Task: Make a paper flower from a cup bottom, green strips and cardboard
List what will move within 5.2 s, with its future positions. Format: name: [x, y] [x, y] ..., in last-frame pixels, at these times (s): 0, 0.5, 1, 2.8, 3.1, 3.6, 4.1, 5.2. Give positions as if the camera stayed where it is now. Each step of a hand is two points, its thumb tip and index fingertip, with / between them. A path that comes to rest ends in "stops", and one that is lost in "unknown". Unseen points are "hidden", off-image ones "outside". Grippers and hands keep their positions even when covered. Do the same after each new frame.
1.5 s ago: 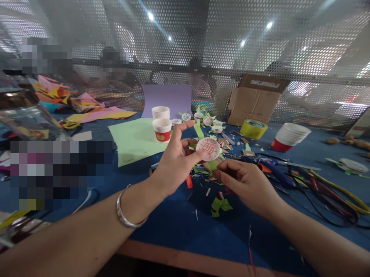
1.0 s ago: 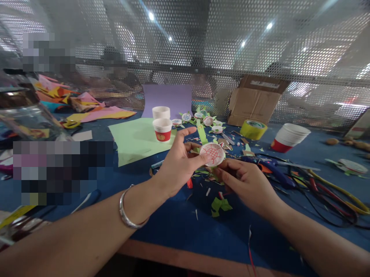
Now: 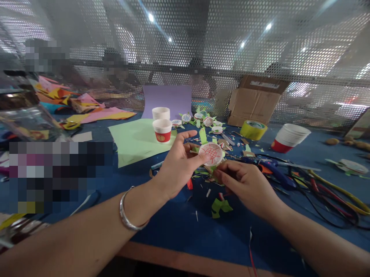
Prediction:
paper cup-bottom flower with green strips: [210, 155] [204, 150] [200, 147] [217, 124] stops
brown cardboard piece: [209, 168] [209, 168] [209, 168] [209, 168] [209, 168] [209, 168] [209, 168] [209, 159]
left hand: [213, 154]/[197, 134] [205, 148]/[194, 136] [204, 146]/[197, 137] [187, 131]/[177, 124] [186, 130]/[180, 124] [194, 140]/[191, 147] [190, 169]/[192, 167] [207, 162]/[201, 144]
right hand: [213, 172]/[217, 181] [213, 172]/[214, 181] [227, 160]/[228, 162] [220, 120]/[220, 117] [230, 119]/[228, 119] [251, 152]/[252, 157] [253, 172]/[256, 176] [239, 174]/[240, 178]

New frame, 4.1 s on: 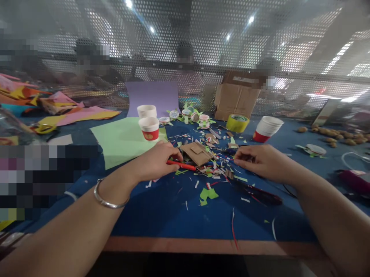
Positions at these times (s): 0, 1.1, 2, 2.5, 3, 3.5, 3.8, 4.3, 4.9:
brown cardboard piece: [197, 153] [197, 154] [188, 133] [188, 133] [188, 133] [188, 133] [188, 133] hidden hidden
red and white paper cup: [150, 131] [150, 131] [150, 131] [150, 125] [199, 155] [200, 172] [206, 181] [189, 150] [174, 137]
red and white paper cup: [149, 122] [149, 122] [149, 122] [147, 114] [209, 152] [211, 158] [200, 118] [173, 130] [196, 142]
left hand: [178, 165]/[181, 163] [195, 157]/[189, 140] [179, 146]/[181, 140] [150, 125]/[145, 124] [211, 169]/[203, 137] [206, 177]/[205, 155] [212, 202]/[204, 154] [196, 160]/[183, 123] [177, 126]/[174, 121]
right hand: [235, 162]/[238, 165] [223, 165]/[224, 169] [222, 163]/[223, 168] [222, 164]/[224, 168] [215, 166]/[213, 167] [220, 163]/[222, 168] [208, 118]/[210, 122] [190, 133]/[191, 136] [218, 135]/[216, 131]

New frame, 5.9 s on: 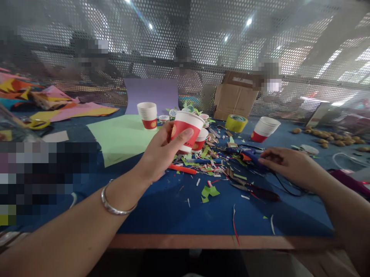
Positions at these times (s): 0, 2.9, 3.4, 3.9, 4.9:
red and white paper cup: [186, 131] [187, 123] [201, 128] [199, 130] [204, 134]
scissors with red and yellow handles: hidden [224, 153] [226, 161] [224, 161] [226, 165]
left hand: [192, 130]/[189, 125] [189, 130]/[186, 132] [200, 142]/[187, 134] [200, 142]/[187, 133] [202, 145]/[192, 136]
right hand: [259, 160]/[262, 160] [233, 170]/[213, 164] [229, 174]/[211, 169] [229, 176]/[212, 170] [219, 165]/[222, 182]

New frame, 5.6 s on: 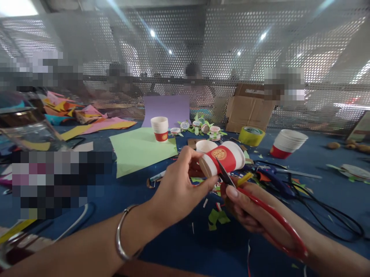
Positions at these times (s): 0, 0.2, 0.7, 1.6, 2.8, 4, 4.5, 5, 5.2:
red and white paper cup: [223, 159] [223, 159] [222, 165] [224, 164] [224, 158] [225, 164] [231, 164] stops
scissors with red and yellow handles: [238, 189] [237, 186] [235, 190] [240, 202] [240, 200] [241, 202] [245, 202] [240, 202] [242, 205]
left hand: [216, 175]/[202, 159] [221, 172]/[204, 159] [219, 180]/[206, 167] [219, 183]/[210, 170] [213, 164]/[203, 160] [217, 180]/[213, 163] [221, 181]/[213, 159] [217, 172]/[206, 168] [221, 179]/[209, 171]
right hand: [226, 185]/[234, 206] [226, 182]/[238, 204] [221, 184]/[229, 214] [218, 196]/[228, 227] [218, 194]/[251, 235] [220, 195]/[254, 245] [220, 196]/[256, 245] [218, 197]/[249, 236] [219, 198]/[249, 240]

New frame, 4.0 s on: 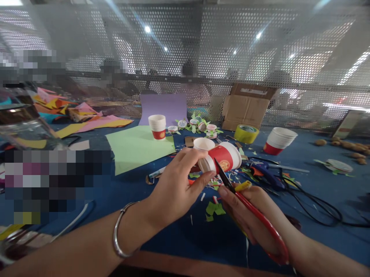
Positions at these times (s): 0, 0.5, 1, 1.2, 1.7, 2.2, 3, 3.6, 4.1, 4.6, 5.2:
left hand: [214, 174]/[210, 159] [218, 175]/[210, 155] [214, 167]/[204, 163] [217, 173]/[207, 166] [213, 179]/[212, 169] [214, 181]/[218, 164] [215, 167]/[204, 166] [213, 177]/[210, 168] [218, 179]/[212, 161] [217, 176]/[206, 162] [215, 181]/[213, 168]
right hand: [216, 188]/[247, 230] [216, 188]/[249, 230] [214, 189]/[242, 223] [215, 191]/[242, 226] [216, 193]/[244, 229] [217, 190]/[236, 216] [216, 193]/[236, 220] [217, 193]/[244, 226] [215, 194]/[237, 221] [215, 194]/[228, 213] [217, 193]/[235, 222]

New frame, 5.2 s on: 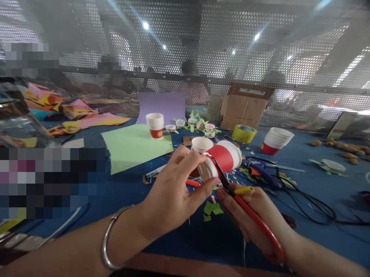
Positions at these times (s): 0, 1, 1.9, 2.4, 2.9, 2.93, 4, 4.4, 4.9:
left hand: [213, 181]/[212, 167] [203, 172]/[208, 159] [206, 158]/[205, 138] [216, 169]/[204, 157] [216, 175]/[203, 162] [217, 176]/[204, 164] [208, 176]/[204, 159] [214, 179]/[203, 166] [208, 175]/[205, 165]
right hand: [215, 193]/[233, 221] [212, 194]/[233, 218] [213, 192]/[227, 209] [212, 195]/[223, 208] [212, 192]/[230, 213] [212, 192]/[230, 214] [212, 196]/[230, 210] [212, 194]/[226, 209] [211, 193]/[219, 201]

